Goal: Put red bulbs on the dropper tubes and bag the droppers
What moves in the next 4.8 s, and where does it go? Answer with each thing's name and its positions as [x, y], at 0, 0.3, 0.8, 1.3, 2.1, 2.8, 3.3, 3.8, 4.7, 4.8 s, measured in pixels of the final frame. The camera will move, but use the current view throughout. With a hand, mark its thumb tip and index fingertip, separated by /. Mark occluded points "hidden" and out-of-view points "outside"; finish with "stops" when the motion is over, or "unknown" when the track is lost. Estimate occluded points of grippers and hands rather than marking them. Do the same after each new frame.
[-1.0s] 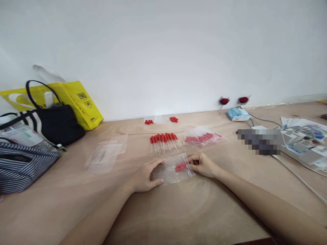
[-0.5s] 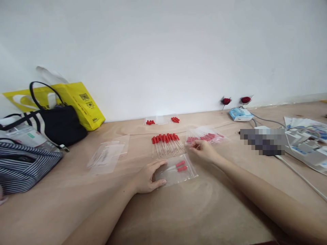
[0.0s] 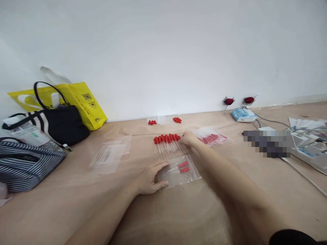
dropper with red bulb: [182, 144] [187, 138] [206, 151] [199, 155] [179, 165] [178, 165] [178, 165] hidden hidden hidden
dropper with red bulb: hidden [182, 142] [182, 142] [182, 142] [182, 142] [182, 141] [203, 143] [204, 150] [180, 163] [178, 163]
left hand: [167, 183]/[171, 165] [167, 183]/[171, 165] [167, 183]/[171, 165] [168, 183]/[172, 165] [168, 182]/[172, 164] [168, 183]/[171, 165] [168, 183]/[173, 168] [167, 182]/[162, 178] [168, 182]/[171, 165] [167, 182]/[171, 165]
right hand: [181, 143]/[181, 140] [187, 137]/[187, 131] [206, 145]/[210, 140] [200, 151]/[202, 149] [187, 160]/[185, 161] [180, 139]/[181, 136] [203, 139]/[203, 131] [205, 146]/[208, 142] [186, 160]/[188, 161] [185, 159]/[187, 164]

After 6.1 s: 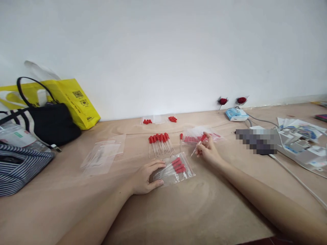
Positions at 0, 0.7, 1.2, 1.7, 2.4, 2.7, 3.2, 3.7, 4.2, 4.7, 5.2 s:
clear zip bag: [173, 169] [174, 170] [174, 169] [173, 170] [173, 169] [173, 170] [190, 137] [186, 139] stops
clear zip bag: hidden hidden hidden hidden hidden hidden [101, 155] [102, 155] [109, 154] [160, 176] [162, 176]
dropper with red bulb: [199, 144] [193, 151] [182, 157] [173, 162] [171, 162] hidden hidden hidden hidden hidden hidden
dropper with red bulb: [181, 142] [181, 142] [181, 142] [181, 142] [181, 142] [181, 142] [181, 142] [181, 142] [181, 142] [181, 142] [171, 143]
left hand: [162, 183]/[167, 168] [163, 182]/[168, 167] [162, 182]/[166, 165] [162, 182]/[166, 165] [162, 182]/[167, 167] [162, 182]/[167, 167] [142, 156]/[141, 150] [123, 151]/[116, 149] [123, 152]/[122, 155] [170, 193]/[174, 180] [167, 191]/[170, 172]
right hand: [196, 145]/[202, 133] [195, 147]/[197, 145] [186, 156]/[186, 152] [180, 157]/[178, 159] [182, 153]/[182, 154] [180, 159]/[185, 162] [203, 132]/[203, 136] [188, 143]/[191, 146] [194, 147]/[196, 146] [182, 147]/[181, 147] [172, 141]/[173, 135]

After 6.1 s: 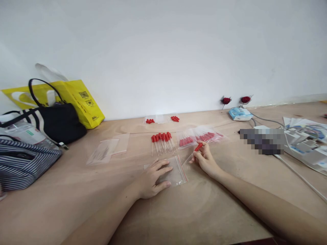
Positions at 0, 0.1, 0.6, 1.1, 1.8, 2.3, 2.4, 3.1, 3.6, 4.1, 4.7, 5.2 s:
clear zip bag: [166, 173] [166, 173] [168, 171] [170, 172] [173, 173] stops
dropper with red bulb: [194, 153] [192, 154] [182, 168] [176, 172] stops
dropper with red bulb: hidden hidden hidden hidden [171, 141] [171, 141] [173, 141] [200, 151] [189, 156] [180, 165] [173, 168] [173, 168]
dropper with red bulb: hidden hidden hidden hidden hidden hidden hidden hidden hidden hidden [171, 141] [186, 142]
left hand: [169, 184]/[173, 170] [169, 184]/[173, 169] [171, 182]/[175, 166] [170, 183]/[177, 164] [164, 183]/[170, 168] [164, 184]/[171, 169] [164, 184]/[171, 169] [164, 182]/[170, 171] [164, 183]/[168, 164] [164, 185]/[168, 164] [164, 186]/[169, 165] [164, 187]/[169, 167]
right hand: [193, 151]/[197, 143] [192, 152]/[195, 146] [187, 170]/[189, 168] [186, 171]/[184, 170] [186, 152]/[185, 152] [168, 140]/[170, 137] [169, 139]/[171, 136] [201, 149]/[206, 140] [192, 154]/[192, 152] [184, 166]/[187, 164] [183, 146]/[182, 147] unknown

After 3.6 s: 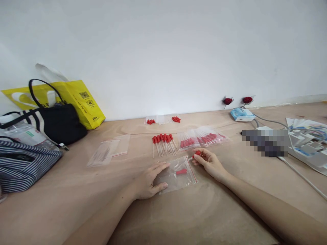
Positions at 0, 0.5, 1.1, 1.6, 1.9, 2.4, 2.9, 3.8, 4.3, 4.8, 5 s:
dropper with red bulb: [192, 157] [182, 166] [175, 170] [175, 170] [175, 170] [175, 170] hidden hidden hidden hidden hidden
dropper with red bulb: hidden hidden [173, 142] [188, 143] [200, 144] [199, 151] [182, 164] [174, 166] stops
right hand: [194, 156]/[194, 153] [186, 168]/[189, 166] [185, 147]/[184, 148] unknown

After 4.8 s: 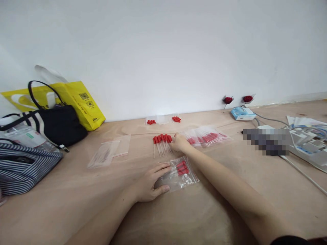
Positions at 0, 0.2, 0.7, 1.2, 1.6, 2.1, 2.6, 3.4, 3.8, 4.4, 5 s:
dropper with red bulb: [172, 144] [173, 144] [189, 138] [204, 158] [202, 165] [191, 173] [179, 177] [180, 176] [180, 176] [180, 176] hidden
dropper with red bulb: hidden hidden [172, 145] [172, 145] [172, 145] [172, 145] [172, 145] [171, 145] [201, 148] [203, 166] [193, 174]
right hand: [172, 144]/[172, 140] [173, 146]/[172, 145] [187, 142]/[189, 126] [205, 153]/[206, 147] [205, 162]/[207, 162] [196, 172]/[195, 169] [191, 172]/[194, 167] [170, 144]/[170, 141] [199, 143]/[200, 134] [207, 159]/[207, 158] [198, 174]/[197, 171]

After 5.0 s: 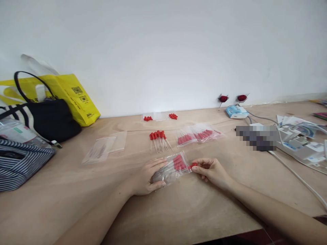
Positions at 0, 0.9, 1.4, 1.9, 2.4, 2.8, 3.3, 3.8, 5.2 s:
clear zip bag: [171, 169] [170, 169] [172, 169] [172, 169] [174, 169] [174, 170] [172, 171] [148, 168] [130, 144]
clear zip bag: [99, 150] [99, 150] [99, 150] [99, 150] [99, 150] [99, 150] [99, 150] [99, 150] [125, 189]
dropper with red bulb: [188, 169] [184, 170] [176, 170] [177, 174] [177, 174] [177, 174] hidden hidden hidden
left hand: [164, 184]/[169, 163] [164, 185]/[169, 164] [165, 186]/[169, 164] [165, 186]/[169, 164] [165, 186]/[169, 164] [165, 187]/[169, 164] [163, 183]/[169, 164] [152, 190]/[163, 183] [108, 221]/[121, 198]
right hand: [193, 168]/[192, 166] [185, 174]/[185, 169] [189, 165]/[190, 169] [189, 162]/[192, 166] [188, 169]/[190, 154] [184, 162]/[185, 152] [178, 158]/[185, 159] [173, 180]/[177, 180] [178, 166]/[181, 169]

